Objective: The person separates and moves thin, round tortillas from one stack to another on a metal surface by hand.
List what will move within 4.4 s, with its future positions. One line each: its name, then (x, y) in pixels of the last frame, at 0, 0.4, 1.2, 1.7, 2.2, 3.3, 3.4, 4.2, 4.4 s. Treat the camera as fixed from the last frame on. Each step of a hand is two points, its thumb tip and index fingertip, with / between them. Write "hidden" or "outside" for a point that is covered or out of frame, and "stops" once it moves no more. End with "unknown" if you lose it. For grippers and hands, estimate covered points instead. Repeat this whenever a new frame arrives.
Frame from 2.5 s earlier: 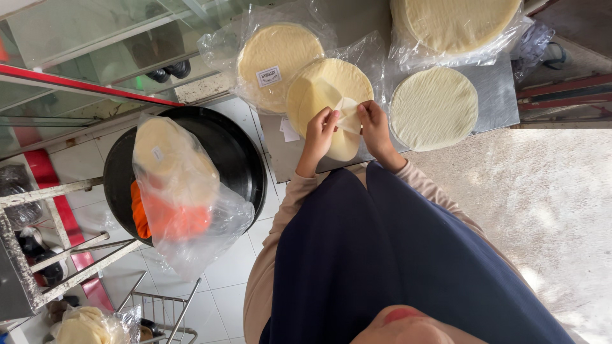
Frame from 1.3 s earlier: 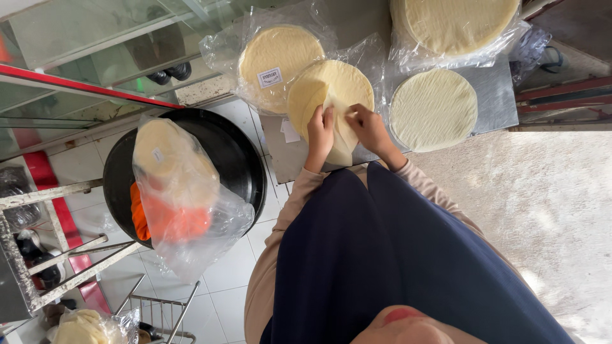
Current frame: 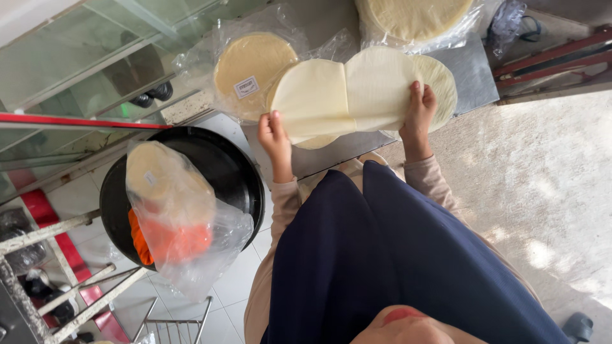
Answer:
thin round tortilla: (384, 88) (517, 68) (440, 84) (489, 79) (420, 88) hidden hidden hidden hidden
thin round tortilla: (311, 100) (260, 130) (300, 115) (306, 117) (306, 119) (414, 101) (433, 98) (426, 92) (416, 99)
left hand: (275, 113)/(279, 119) (222, 127)/(227, 130) (274, 120)/(266, 103) (281, 118)/(272, 101) (288, 122)/(278, 105) (363, 122)/(365, 112) (350, 118)/(351, 110) (274, 123)/(261, 118) (272, 122)/(265, 120)
right hand: (418, 81)/(409, 86) (502, 83)/(498, 79) (457, 93)/(450, 81) (463, 78)/(456, 83) (390, 107)/(391, 109) (428, 99)/(424, 92) (458, 87)/(450, 83) (384, 97)/(386, 86) (378, 98)/(380, 84)

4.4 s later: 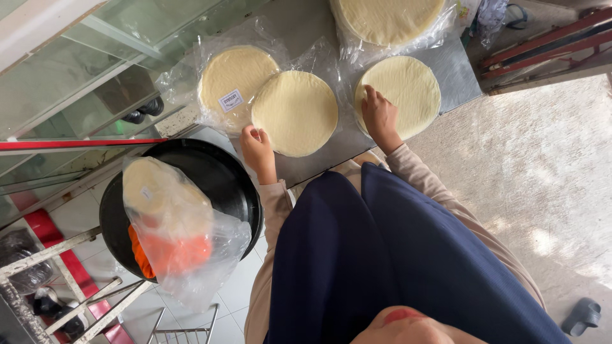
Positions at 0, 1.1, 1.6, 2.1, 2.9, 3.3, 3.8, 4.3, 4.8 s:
thin round tortilla: hidden (289, 117) (286, 118) (333, 96) (449, 74) (408, 98) (406, 98) (409, 94) (395, 96)
thin round tortilla: hidden (280, 116) (281, 118) (285, 114) (273, 124) (275, 123) (276, 120) (279, 121) (293, 117)
left hand: (261, 129)/(254, 128) (300, 122)/(293, 122) (300, 119)/(289, 113) (258, 128)/(259, 126) (245, 133)/(239, 132) (247, 135)/(242, 135) (245, 132)/(242, 133) (244, 129)/(246, 130) (312, 121)/(309, 124)
right hand: (365, 99)/(366, 85) (313, 116)/(310, 119) (308, 116)/(314, 105) (368, 75)/(364, 74) (424, 88)/(421, 82) (374, 110)/(374, 105) (421, 78)/(424, 77) (428, 67)/(435, 56) (322, 130)/(321, 118)

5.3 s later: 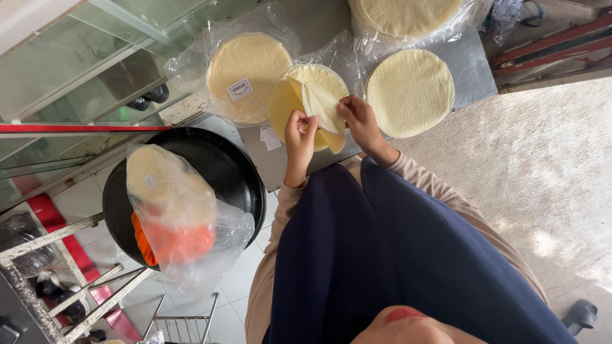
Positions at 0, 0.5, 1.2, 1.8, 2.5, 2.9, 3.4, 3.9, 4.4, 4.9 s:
thin round tortilla: (327, 109) (326, 117) (327, 114) (335, 103) (386, 92) (397, 88) (408, 89) stops
thin round tortilla: (292, 107) (294, 110) (291, 109) (302, 116) (321, 117) (320, 115) (301, 116) (305, 114) (302, 110) (297, 111)
left hand: (317, 117)/(311, 122) (325, 125)/(320, 126) (316, 117)/(314, 118) (293, 123)/(293, 113) (288, 121)/(290, 119) (284, 121)/(288, 127) (275, 120)/(276, 122) (291, 119)/(290, 121) (328, 121)/(328, 123) (324, 122)/(323, 124)
right hand: (339, 105)/(336, 107) (331, 111)/(327, 113) (340, 102)/(337, 108) (350, 90)/(352, 90) (420, 82)/(424, 84) (430, 82)/(433, 85) (444, 87)/(450, 77) (445, 82)/(454, 68) (331, 130)/(332, 119) (353, 106)/(350, 107)

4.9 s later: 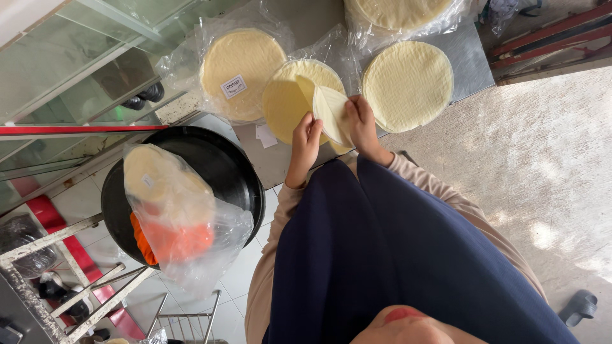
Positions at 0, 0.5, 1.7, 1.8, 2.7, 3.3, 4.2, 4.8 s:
thin round tortilla: (335, 113) (316, 103) (405, 88) (407, 86) (415, 75) stops
thin round tortilla: hidden hidden hidden hidden hidden (326, 100) (385, 82) (396, 85)
thin round tortilla: (293, 109) (294, 112) (312, 114) (293, 111) (298, 105) (289, 106) (319, 108) (316, 116)
left hand: (320, 120)/(319, 121) (326, 121)/(323, 126) (275, 113)/(277, 110) (266, 114)/(268, 106) (327, 117)/(323, 118) (312, 113)/(309, 124) (279, 122)/(280, 124) (268, 125)/(270, 121)
right hand: (349, 102)/(346, 103) (327, 118)/(331, 111) (434, 75)/(436, 79) (437, 76)/(439, 80) (329, 125)/(329, 112) (347, 96)/(343, 100) (434, 71)/(429, 75) (447, 73)/(442, 79)

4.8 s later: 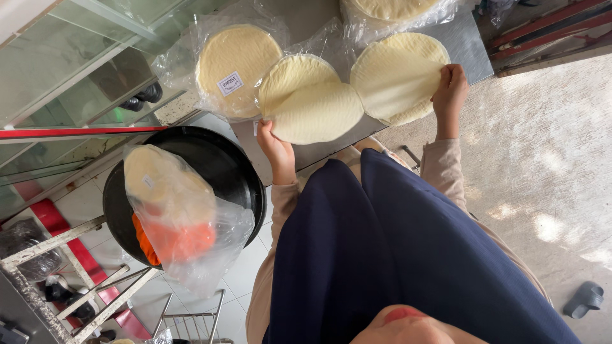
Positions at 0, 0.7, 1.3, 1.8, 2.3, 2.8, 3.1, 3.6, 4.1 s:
thin round tortilla: (396, 80) (413, 82) (400, 88) (402, 79) (412, 80) stops
thin round tortilla: hidden hidden hidden hidden hidden hidden (325, 105) (326, 109) (363, 80)
thin round tortilla: (316, 113) (287, 119) (288, 120) (292, 116) (298, 114) (299, 112) (291, 107) (288, 110) (316, 103)
left hand: (267, 123)/(269, 119) (255, 124)/(259, 127) (257, 122)/(259, 127) (258, 118)/(261, 124) (285, 111)/(286, 115) (316, 115)/(314, 111) (311, 116)/(311, 107) (312, 109)/(317, 119) (289, 116)/(296, 102)
right hand: (448, 67)/(442, 73) (449, 62)/(445, 65) (421, 71)/(419, 64) (431, 54)/(430, 45) (387, 79)/(393, 63) (327, 117)/(328, 112) (338, 97)/(338, 94) (333, 103)/(336, 100) (392, 69)/(397, 72)

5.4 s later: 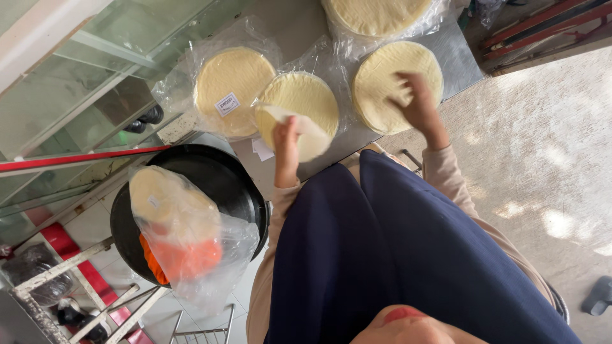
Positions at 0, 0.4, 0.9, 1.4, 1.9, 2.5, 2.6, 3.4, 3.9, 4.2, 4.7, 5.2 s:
thin round tortilla: (296, 128) (364, 98) (391, 87) (374, 92) (374, 92) (374, 92) (374, 92) (374, 92) (374, 92) hidden hidden hidden
thin round tortilla: (304, 97) (304, 97) (304, 97) (304, 97) (297, 117) (313, 114) (317, 113) (391, 105) (421, 61) (400, 85) (392, 88) (392, 88)
thin round tortilla: hidden hidden hidden hidden (302, 118) (303, 115) (294, 115) (288, 129) (265, 120) (274, 117) (284, 122) (293, 113)
left hand: (292, 120)/(295, 120) (350, 119)/(351, 106) (296, 122)/(294, 116) (276, 128)/(265, 120) (277, 124)/(276, 122) (299, 126)/(300, 125) (287, 128)/(288, 127) (240, 141)/(241, 136) (249, 132)/(250, 131) (270, 132)/(270, 133) (293, 133)/(290, 129) (314, 133)/(310, 128)
right hand: (386, 103)/(396, 74) (369, 100)/(367, 99) (423, 69)/(421, 77) (423, 69)/(439, 50) (334, 115)/(330, 105) (328, 113)/(328, 114) (338, 107)/(335, 111) (450, 82)/(433, 81) (394, 77)/(395, 77) (369, 94)/(371, 93) (348, 123)/(350, 113) (320, 132)/(316, 128)

